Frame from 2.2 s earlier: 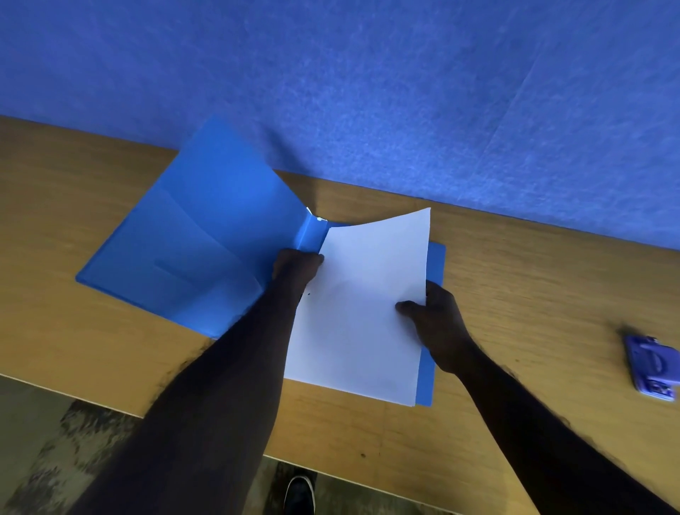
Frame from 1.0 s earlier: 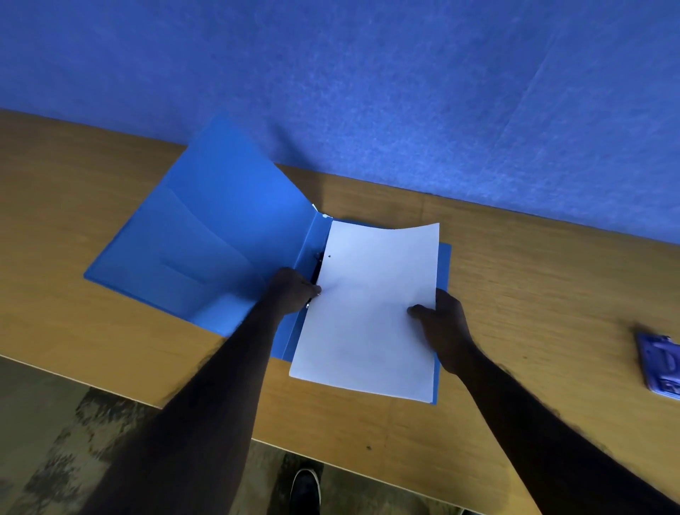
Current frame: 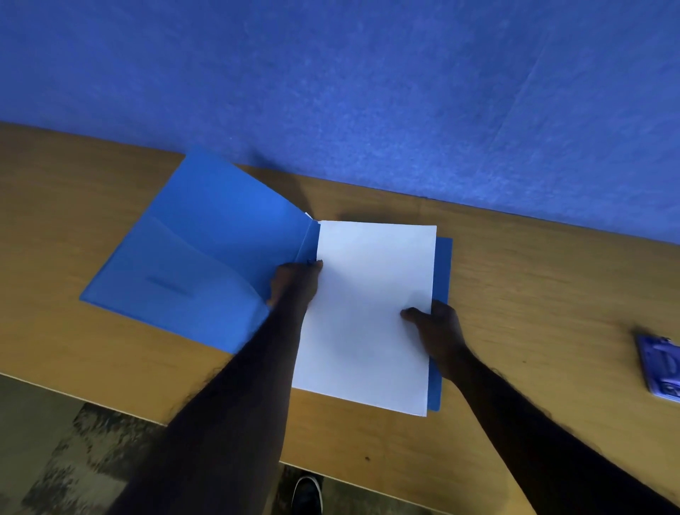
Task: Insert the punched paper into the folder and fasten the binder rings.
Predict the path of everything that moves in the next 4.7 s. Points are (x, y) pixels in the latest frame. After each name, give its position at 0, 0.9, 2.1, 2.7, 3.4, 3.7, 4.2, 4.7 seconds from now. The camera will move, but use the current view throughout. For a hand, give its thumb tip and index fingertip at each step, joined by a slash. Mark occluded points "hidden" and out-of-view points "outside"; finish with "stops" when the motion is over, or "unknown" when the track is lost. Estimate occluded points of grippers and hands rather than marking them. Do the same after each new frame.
left hand: (323, 256)/(309, 278) (323, 298)/(321, 287) (322, 303)/(319, 301) (321, 298)/(312, 282) (328, 299)/(309, 318) (329, 298)/(310, 315) (309, 287)/(297, 280) (311, 281)/(300, 284)
right hand: (404, 308)/(405, 301) (407, 304)/(408, 300) (328, 395)/(328, 364) (331, 394)/(334, 357) (339, 338)/(346, 317) stops

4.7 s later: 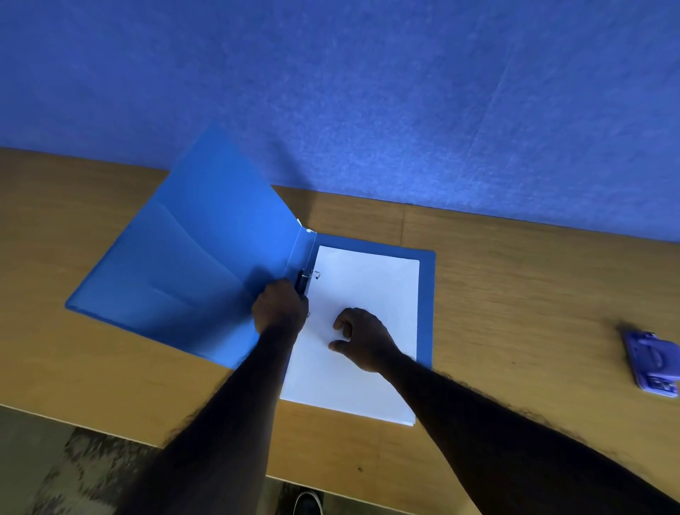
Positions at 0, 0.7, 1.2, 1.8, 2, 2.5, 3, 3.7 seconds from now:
left hand: (298, 292)/(287, 295) (299, 284)/(296, 282) (295, 286)/(296, 291) (292, 289)/(292, 291) (292, 292)/(293, 300) (320, 313)/(297, 325) (306, 303)/(299, 324) (299, 297)/(286, 297)

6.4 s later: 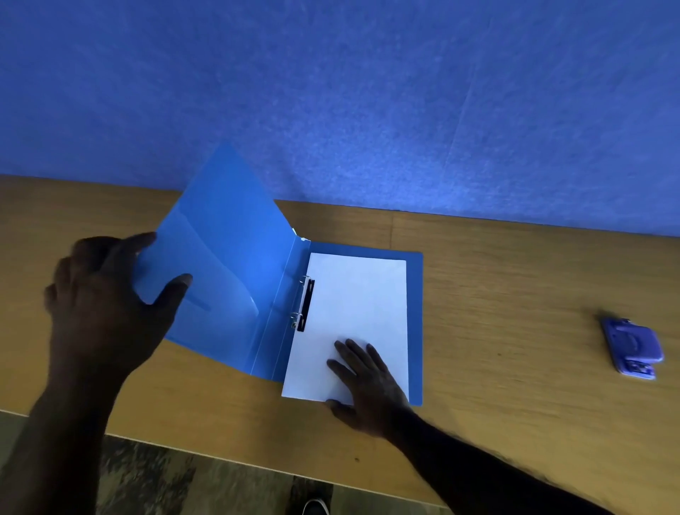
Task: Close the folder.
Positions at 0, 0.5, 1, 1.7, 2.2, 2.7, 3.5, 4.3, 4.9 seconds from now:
stack of punched white paper: (352, 328) (352, 328) (352, 328) (353, 328) (355, 329) (354, 328) (352, 330) (338, 321) (354, 328)
right hand: (329, 400)/(331, 363) (336, 395)/(348, 356) (371, 363)/(409, 335) (399, 347)/(408, 345) (401, 368)/(408, 361) (387, 365)/(409, 363) (393, 339)/(398, 356) (407, 336)/(402, 367) (373, 317)/(377, 334)

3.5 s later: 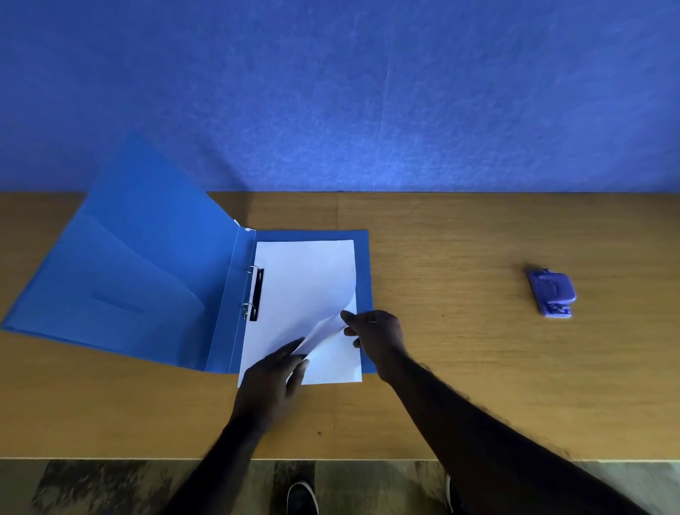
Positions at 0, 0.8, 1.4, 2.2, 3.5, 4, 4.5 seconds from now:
blue ring binder folder: (197, 285) (197, 285) (197, 285) (197, 285) (197, 285) (211, 285) (224, 286)
stack of punched white paper: (303, 311) (288, 304) (302, 309) (299, 309) hidden (304, 313) (304, 313)
left hand: (306, 363)/(306, 362) (229, 334)/(233, 360) (304, 363)/(293, 348) (268, 344)/(265, 371) unknown
right hand: (342, 314)/(349, 329) (356, 309)/(354, 339) (318, 295)/(323, 311) (327, 347)/(358, 333) unknown

